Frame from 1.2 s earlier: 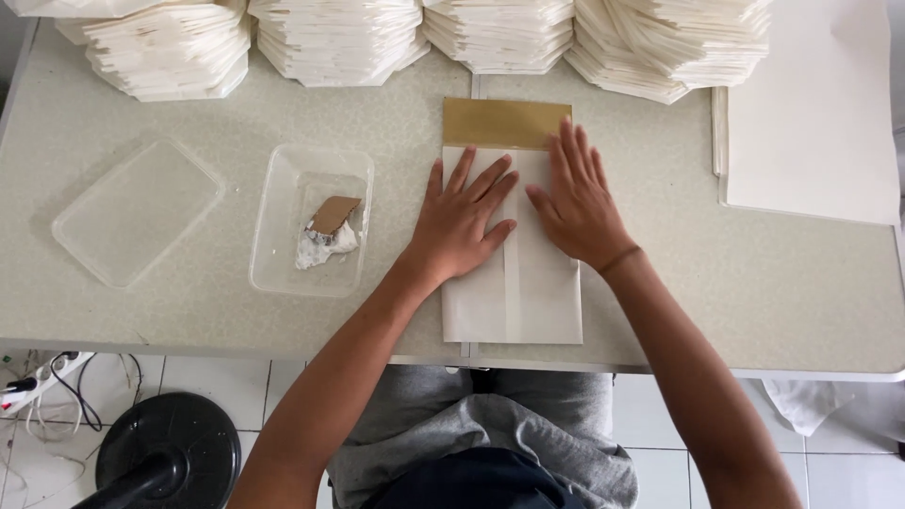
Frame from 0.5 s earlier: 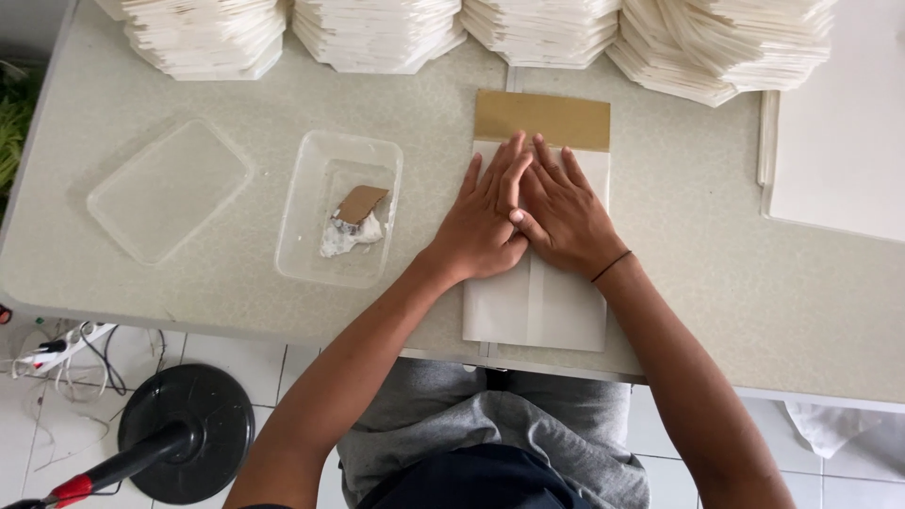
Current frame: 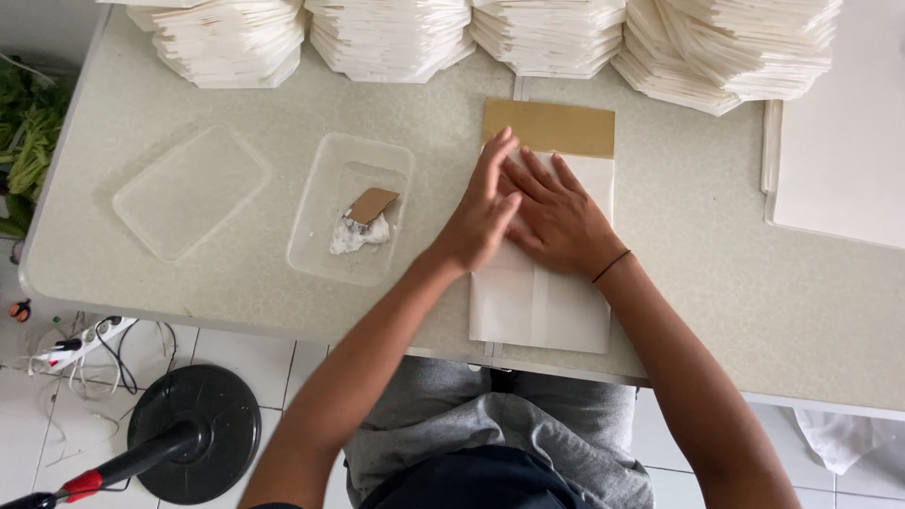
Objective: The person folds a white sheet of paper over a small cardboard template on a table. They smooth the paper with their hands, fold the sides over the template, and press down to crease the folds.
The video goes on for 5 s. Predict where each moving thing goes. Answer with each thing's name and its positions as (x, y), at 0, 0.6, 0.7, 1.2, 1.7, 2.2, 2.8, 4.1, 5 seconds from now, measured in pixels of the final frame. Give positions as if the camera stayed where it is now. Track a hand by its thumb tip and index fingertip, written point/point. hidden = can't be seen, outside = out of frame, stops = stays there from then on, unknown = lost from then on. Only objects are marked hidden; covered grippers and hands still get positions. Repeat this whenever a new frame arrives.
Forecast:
white paper sheet: (542, 252) (542, 251) (541, 250) (540, 251) (543, 252) (542, 249) (543, 249) (588, 260) (571, 262)
left hand: (516, 201)/(520, 135) (520, 239)/(515, 181) (522, 257)/(519, 201) (513, 448)/(531, 382) (492, 375)/(487, 305) (497, 374)/(502, 320) (533, 329)/(542, 282) (514, 304)/(522, 267) (505, 304)/(509, 269)
right hand: (498, 230)/(487, 177) (509, 216)/(493, 171) (513, 215)/(494, 171) (515, 214)/(498, 168) (514, 214)/(498, 170) (511, 214)/(495, 171) (565, 181)/(545, 137) (666, 336)/(671, 339) (386, 295)/(370, 253)

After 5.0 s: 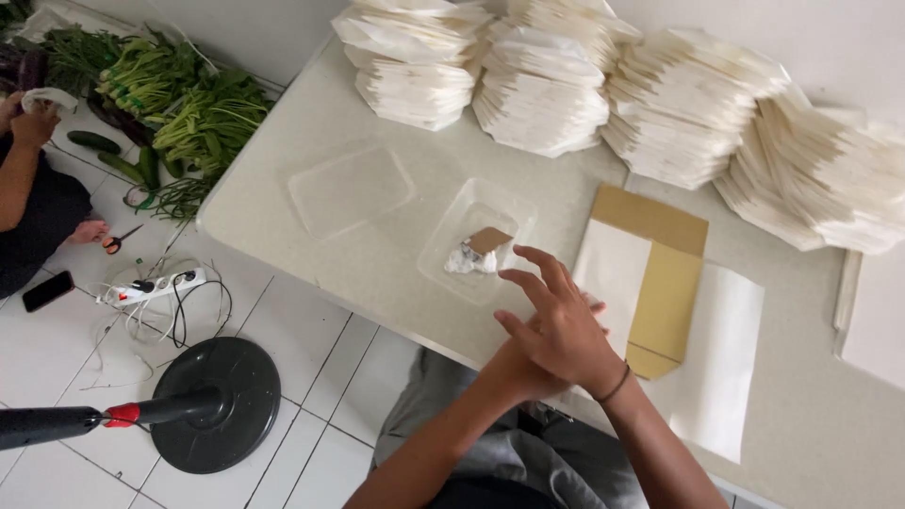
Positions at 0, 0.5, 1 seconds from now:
white paper sheet: (662, 336) (651, 328) (643, 330)
small brown cardboard glue spreader: (488, 239) (482, 241) (470, 225)
right hand: (501, 317)/(499, 280) (503, 255)/(488, 238) (484, 211)/(487, 227)

